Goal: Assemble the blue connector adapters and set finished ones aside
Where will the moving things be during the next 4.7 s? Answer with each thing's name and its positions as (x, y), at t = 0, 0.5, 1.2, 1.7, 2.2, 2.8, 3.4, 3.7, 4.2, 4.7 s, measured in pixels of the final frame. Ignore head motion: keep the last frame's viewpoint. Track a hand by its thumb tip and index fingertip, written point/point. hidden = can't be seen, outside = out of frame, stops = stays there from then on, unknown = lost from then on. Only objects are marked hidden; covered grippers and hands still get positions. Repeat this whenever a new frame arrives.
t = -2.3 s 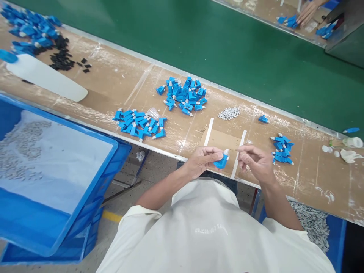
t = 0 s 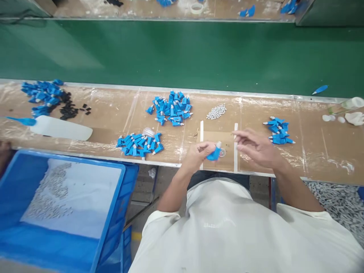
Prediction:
blue connector adapter: (214, 153) (202, 149) (198, 149) (216, 157) (217, 159) (216, 159) (216, 160) (213, 161) (207, 158) (195, 149)
thin wooden applicator stick: hidden (225, 151) (223, 148) (235, 148) (227, 153) (224, 154) (235, 150) (232, 149) (224, 148) hidden
left hand: (216, 146)/(217, 149) (203, 146)/(202, 144) (201, 146)/(200, 144) (217, 154)/(219, 153) (217, 156)/(219, 155) (217, 155)/(219, 155) (216, 158)/(218, 156) (214, 158)/(216, 157) (208, 155)/(208, 153) (198, 148)/(197, 146)
right hand: (235, 148)/(228, 141) (222, 149)/(222, 148) (226, 146)/(227, 148) (235, 146)/(235, 148) (232, 150)/(232, 152) (227, 152)/(229, 155) (238, 148)/(239, 150) (234, 146)/(236, 148) (225, 148)/(226, 144) (222, 118)/(220, 120)

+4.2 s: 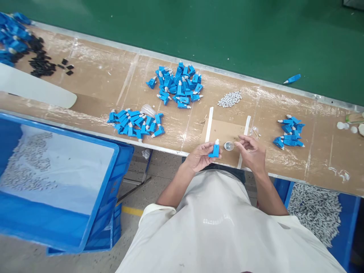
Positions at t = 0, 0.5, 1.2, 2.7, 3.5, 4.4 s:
blue connector adapter: (215, 151) (203, 139) (210, 138) (223, 151) (222, 151) (225, 155)
left hand: (216, 148)/(216, 146) (205, 139)/(204, 135) (211, 136)/(211, 133) (221, 148)/(221, 142) (220, 148)/(220, 144) (223, 150)/(225, 149)
right hand: (235, 142)/(237, 139) (235, 108)/(232, 109) (232, 113)/(234, 117) (227, 146)/(228, 148) (228, 148)/(223, 140) (235, 153)/(224, 142)

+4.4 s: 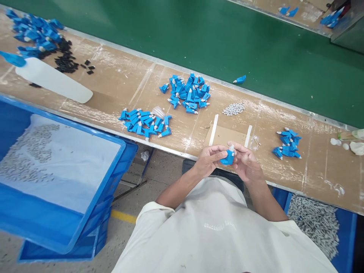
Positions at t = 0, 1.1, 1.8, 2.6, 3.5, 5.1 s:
left hand: (227, 153)/(228, 153) (226, 155)/(226, 154) (224, 155)/(226, 156) (225, 156)/(223, 158) unknown
right hand: (239, 156)/(228, 146) (231, 156)/(223, 149) (232, 159)/(224, 154) (227, 160)/(224, 153) (247, 153)/(240, 150) (287, 121)/(288, 122)

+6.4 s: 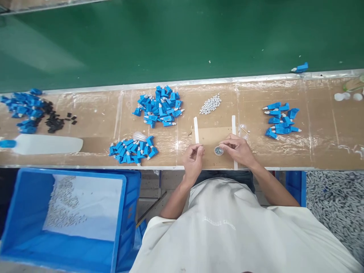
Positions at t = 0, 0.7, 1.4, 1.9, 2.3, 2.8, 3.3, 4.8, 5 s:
thin wooden applicator stick: (220, 146) (223, 148) (215, 138) (222, 133) stops
short thin pick: hidden hidden hidden (239, 134) (231, 138) (230, 137) (230, 135) (227, 135) (227, 136)
left hand: (201, 147)/(202, 147) (226, 148)/(221, 152) (212, 136)/(209, 139) (220, 133)/(217, 134) (221, 135)/(222, 137) stops
right hand: (219, 144)/(218, 148) (226, 144)/(224, 140) (244, 128)/(243, 131) (239, 136)/(238, 135) (232, 139)/(229, 140) (233, 141)/(229, 134) (233, 142)/(230, 132) (231, 144)/(226, 132) (231, 144)/(225, 134)

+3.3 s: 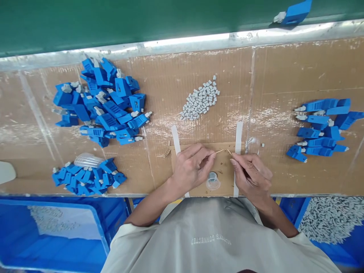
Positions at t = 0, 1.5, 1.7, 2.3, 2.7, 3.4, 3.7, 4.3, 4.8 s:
thin wooden applicator stick: (219, 152) (218, 152) (218, 152) (216, 152) (217, 151) (216, 152) (217, 146) (201, 197) (202, 245)
short thin pick: (230, 152) (225, 151) (225, 152) (223, 152) (224, 152) (223, 154) (236, 148) (249, 151) hidden
left hand: (214, 154)/(213, 159) (212, 155)/(213, 160) (213, 155)/(213, 160) (211, 155)/(213, 158) (211, 154)/(213, 159) (211, 153)/(209, 159) (210, 148)/(209, 151) (197, 208)/(193, 192) (197, 272)/(199, 241)
right hand: (234, 161)/(230, 152) (231, 162)/(223, 151) (231, 162)/(222, 152) (230, 162)/(223, 151) (230, 161)/(222, 152) (228, 159)/(222, 154) (237, 153)/(232, 148) (254, 156)/(257, 146) (197, 257)/(195, 234)

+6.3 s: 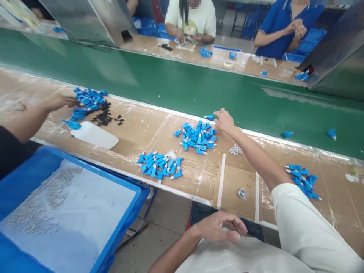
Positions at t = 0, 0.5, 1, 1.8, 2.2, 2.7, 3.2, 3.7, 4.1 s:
blue connector adapter: (287, 134) (264, 117) (295, 135) hidden hidden hidden hidden hidden hidden
blue connector adapter: (332, 134) (332, 134) (332, 134) (317, 134) (302, 139) (275, 213) (240, 206) (234, 205) (235, 205)
left hand: (244, 241)/(247, 236) (232, 232)/(240, 233) (250, 261)/(254, 259) (273, 254)/(273, 251) (269, 229)/(268, 229) (248, 199)/(242, 188) (228, 195)/(229, 187) (225, 197)/(226, 190) (228, 199)/(230, 190)
right hand: (217, 122)/(215, 118) (254, 123)/(255, 123) (281, 141)/(283, 140) (311, 135)/(319, 135) (290, 138)/(287, 143) (258, 196)/(247, 190) (246, 204)/(240, 199) (246, 201)/(239, 200) (251, 192)/(248, 191)

